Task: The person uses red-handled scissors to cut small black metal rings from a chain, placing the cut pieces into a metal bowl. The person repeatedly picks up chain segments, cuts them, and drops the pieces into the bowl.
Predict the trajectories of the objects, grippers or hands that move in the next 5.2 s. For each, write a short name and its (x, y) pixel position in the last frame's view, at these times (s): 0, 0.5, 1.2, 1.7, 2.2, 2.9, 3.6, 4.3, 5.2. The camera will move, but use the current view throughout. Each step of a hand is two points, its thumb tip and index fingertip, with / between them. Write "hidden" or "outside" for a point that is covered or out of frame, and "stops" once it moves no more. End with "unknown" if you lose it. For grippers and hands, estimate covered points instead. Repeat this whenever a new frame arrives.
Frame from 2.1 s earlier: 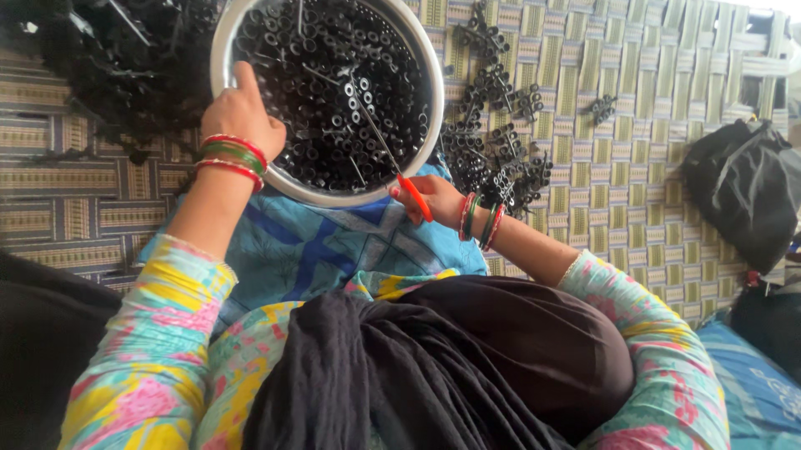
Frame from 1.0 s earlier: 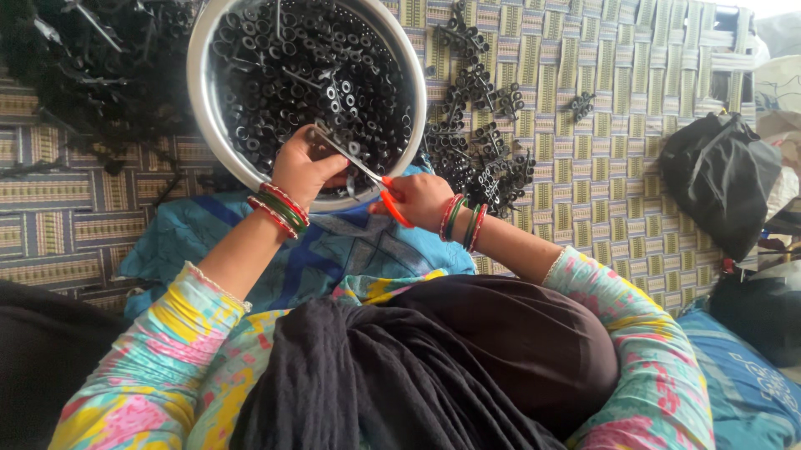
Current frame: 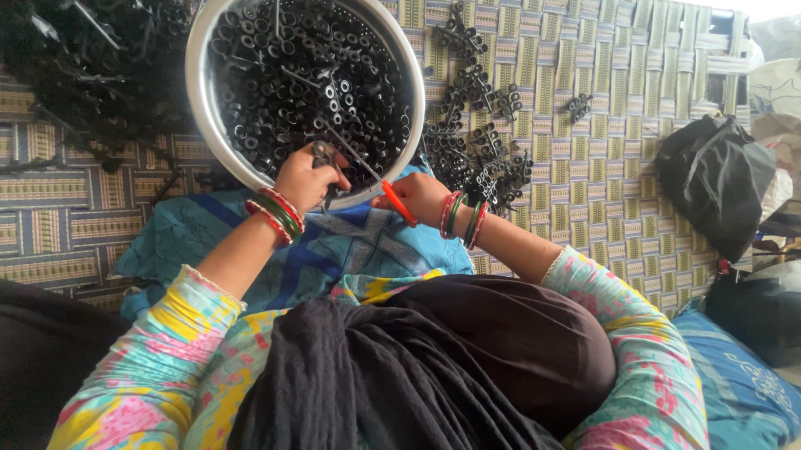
red-handled scissors: (374, 176) (373, 181) (369, 179) (371, 177) (395, 155) (382, 166) (365, 172) (366, 176) (376, 179)
black ring chain segment: (325, 165) (329, 155) (350, 173) (351, 188) (332, 158) hidden hidden hidden hidden
black ring chain segment: hidden hidden hidden hidden hidden (314, 148) (322, 149) (331, 159) (332, 131)
left hand: (343, 165)/(349, 156) (338, 141)/(331, 135) (353, 162)/(346, 155) (358, 171)/(350, 164) (339, 139)/(324, 128) (324, 157)/(310, 114) (350, 151)/(342, 135) (353, 165)/(347, 151) (337, 146)/(332, 138)
right hand: (373, 202)/(397, 216) (373, 205)/(390, 213) (371, 204)/(388, 218) (371, 199)/(387, 217) (386, 163)/(392, 194) (376, 191)/(386, 200) (367, 210)/(392, 197) (370, 211)/(393, 205) (375, 209)/(390, 210)

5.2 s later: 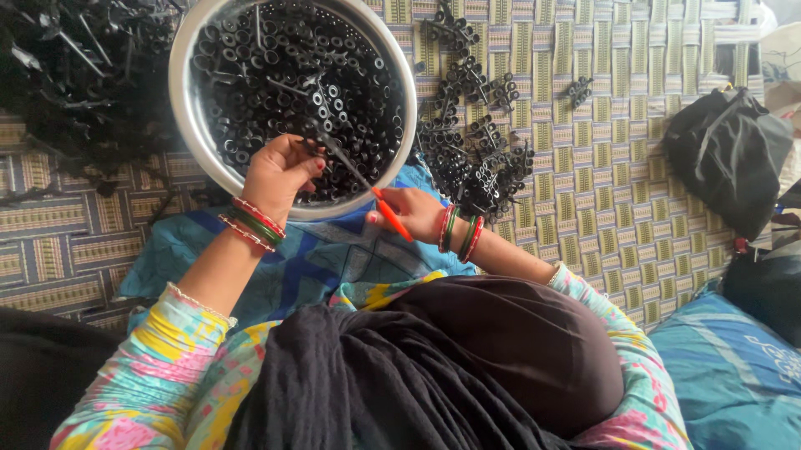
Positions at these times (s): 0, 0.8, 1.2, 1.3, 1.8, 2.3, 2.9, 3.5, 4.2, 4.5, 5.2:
red-handled scissors: (368, 186) (363, 188) (365, 187) (369, 186) (374, 180) (383, 165) (366, 171) (359, 178) (359, 181) (372, 169) (362, 185)
black ring chain segment: (318, 143) (340, 177) (344, 194) (328, 184) hidden hidden hidden hidden hidden hidden hidden
black ring chain segment: (327, 104) (327, 104) (327, 104) (327, 104) (334, 106) (305, 100) (304, 120) (314, 149) (325, 172) (309, 167) (325, 163)
left hand: (325, 157)/(318, 150) (348, 179)/(343, 166) (348, 194)/(345, 170) (330, 187)/(328, 163) (329, 98)/(347, 92) (318, 96)/(316, 96) (314, 134)/(309, 126) (338, 161)/(330, 145) (342, 191)/(343, 176) (325, 180)/(330, 162) (336, 164)/(328, 154)
right hand: (368, 218)/(385, 217) (366, 221)/(388, 220) (366, 218)/(384, 225) (365, 218)/(386, 225) (369, 205)/(376, 221) (376, 192)/(379, 207) (365, 207)/(383, 193) (361, 213)/(384, 206) (361, 217)/(377, 202) (367, 198)/(379, 212) (361, 221)/(382, 213)

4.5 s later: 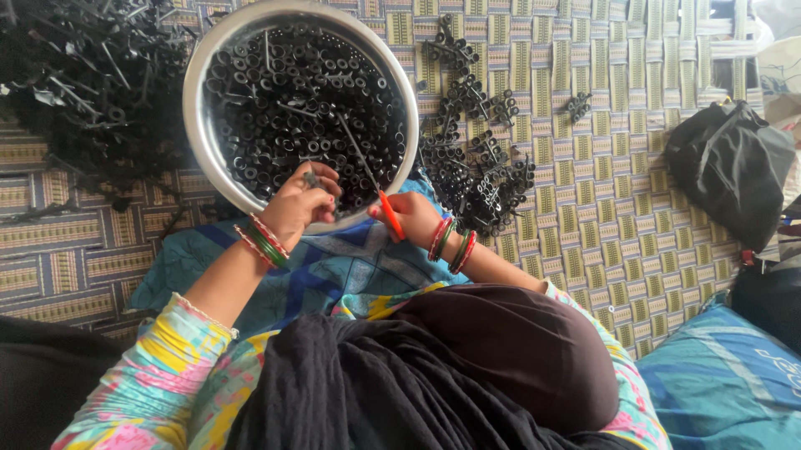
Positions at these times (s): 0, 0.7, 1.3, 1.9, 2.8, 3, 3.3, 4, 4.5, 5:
red-handled scissors: (376, 184) (365, 199) (366, 196) (376, 187) (385, 178) (379, 183) (364, 195) (365, 199) stops
black ring chain segment: (314, 183) (330, 178) (341, 188) (299, 177) hidden hidden hidden hidden hidden hidden
black ring chain segment: hidden hidden hidden hidden (310, 156) (308, 151) (320, 170) (330, 185) (328, 194) (327, 172)
left hand: (330, 195)/(335, 178) (340, 180)/(333, 170) (342, 187)/(334, 178) (295, 172)/(292, 170) (314, 166)/(310, 161) (317, 155)/(314, 147) (342, 178)/(337, 165) (349, 196)/(347, 180) (344, 203)/(348, 191) (334, 173)/(327, 167)
right hand: (370, 212)/(382, 225) (364, 234)/(385, 226) (365, 229)/(380, 227) (372, 213)/(380, 228) (378, 201)/(388, 220) (373, 217)/(388, 212) (365, 230)/(385, 215) (366, 233)/(391, 227) (369, 231)/(389, 231) (373, 234)/(386, 226)

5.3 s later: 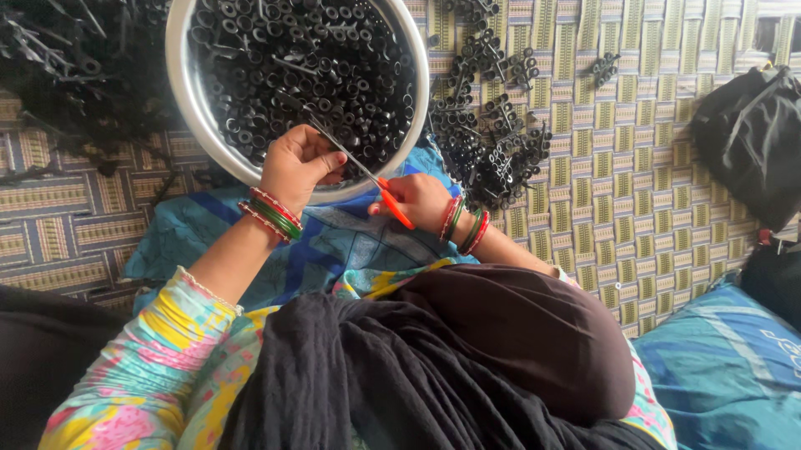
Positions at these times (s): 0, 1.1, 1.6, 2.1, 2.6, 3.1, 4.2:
red-handled scissors: (369, 175) (379, 166) (381, 161) (386, 154) (370, 155) (373, 157) (385, 149)
black ring chain segment: (338, 157) (148, 88) hidden hidden hidden hidden hidden
black ring chain segment: hidden hidden hidden outside (311, 105) (328, 120) (318, 126)
left hand: (344, 153)/(333, 149) (95, 55)/(135, 59) unknown
right hand: (372, 212)/(394, 206) (374, 193)/(394, 211) (376, 188)/(394, 209) (382, 182)/(385, 195) (372, 194)/(392, 181) (373, 196)/(391, 184) (381, 175)/(387, 192)

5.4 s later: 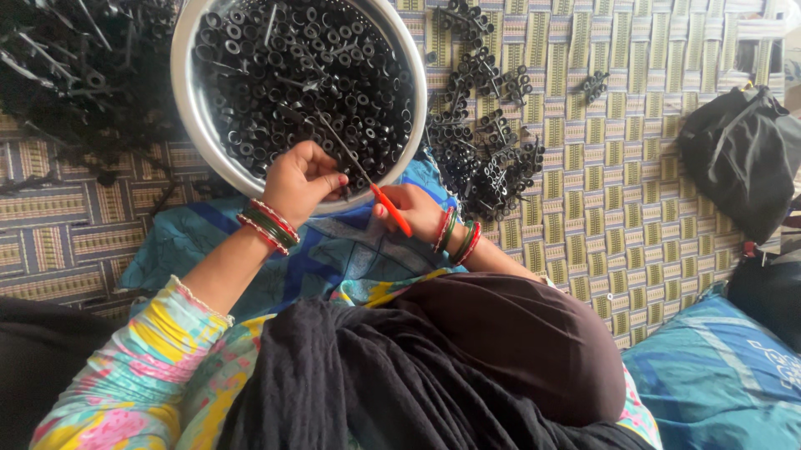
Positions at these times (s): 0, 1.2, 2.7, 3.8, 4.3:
red-handled scissors: (368, 180) (387, 163) (367, 182) stops
black ring chain segment: hidden (290, 51) (329, 171) (336, 162) (347, 178)
left hand: (344, 174)/(335, 168) (294, 42)/(294, 29) (352, 183)/(348, 166) (345, 163)/(334, 157) (350, 175)/(343, 165)
right hand: (372, 210)/(382, 219) (382, 186)/(389, 209) (368, 217)/(391, 210) (368, 224)/(388, 212) (369, 217)/(389, 214)

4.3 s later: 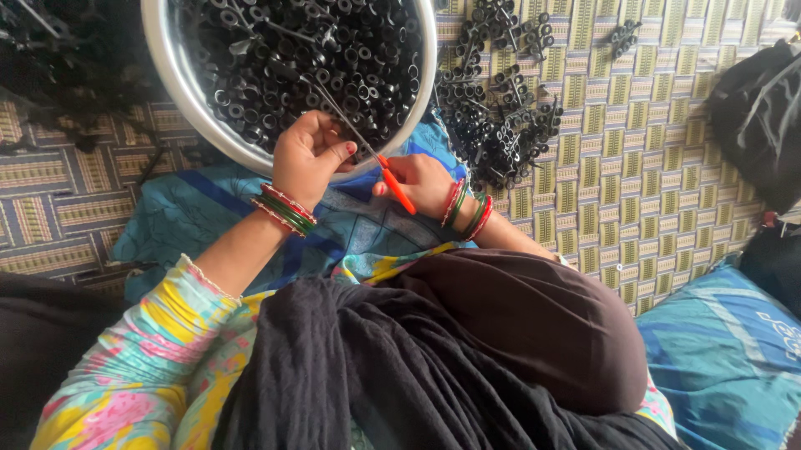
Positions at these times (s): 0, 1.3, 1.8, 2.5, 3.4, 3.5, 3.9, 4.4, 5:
red-handled scissors: (372, 151) (400, 150) (378, 145) (366, 152) (368, 150) (370, 150) (374, 147) (365, 156) (367, 149)
black ring chain segment: hidden hidden (306, 109) (316, 128) (332, 141) (324, 149) (311, 104) (341, 148) (350, 181)
left hand: (351, 143)/(342, 131) (333, 94)/(326, 99) (310, 99)/(310, 85) (341, 128)/(315, 106) (350, 157)/(351, 142) (336, 155)/(343, 141) (317, 114)/(311, 102) (338, 136)/(327, 127) (350, 162)/(342, 135)
right hand: (372, 189)/(394, 184) (382, 173)/(380, 161) (381, 185)/(394, 162) (369, 194)/(395, 180) (371, 190)/(393, 180) (375, 183)/(400, 185) (377, 189)/(396, 173) (370, 196)/(392, 188) (378, 189)/(385, 194)

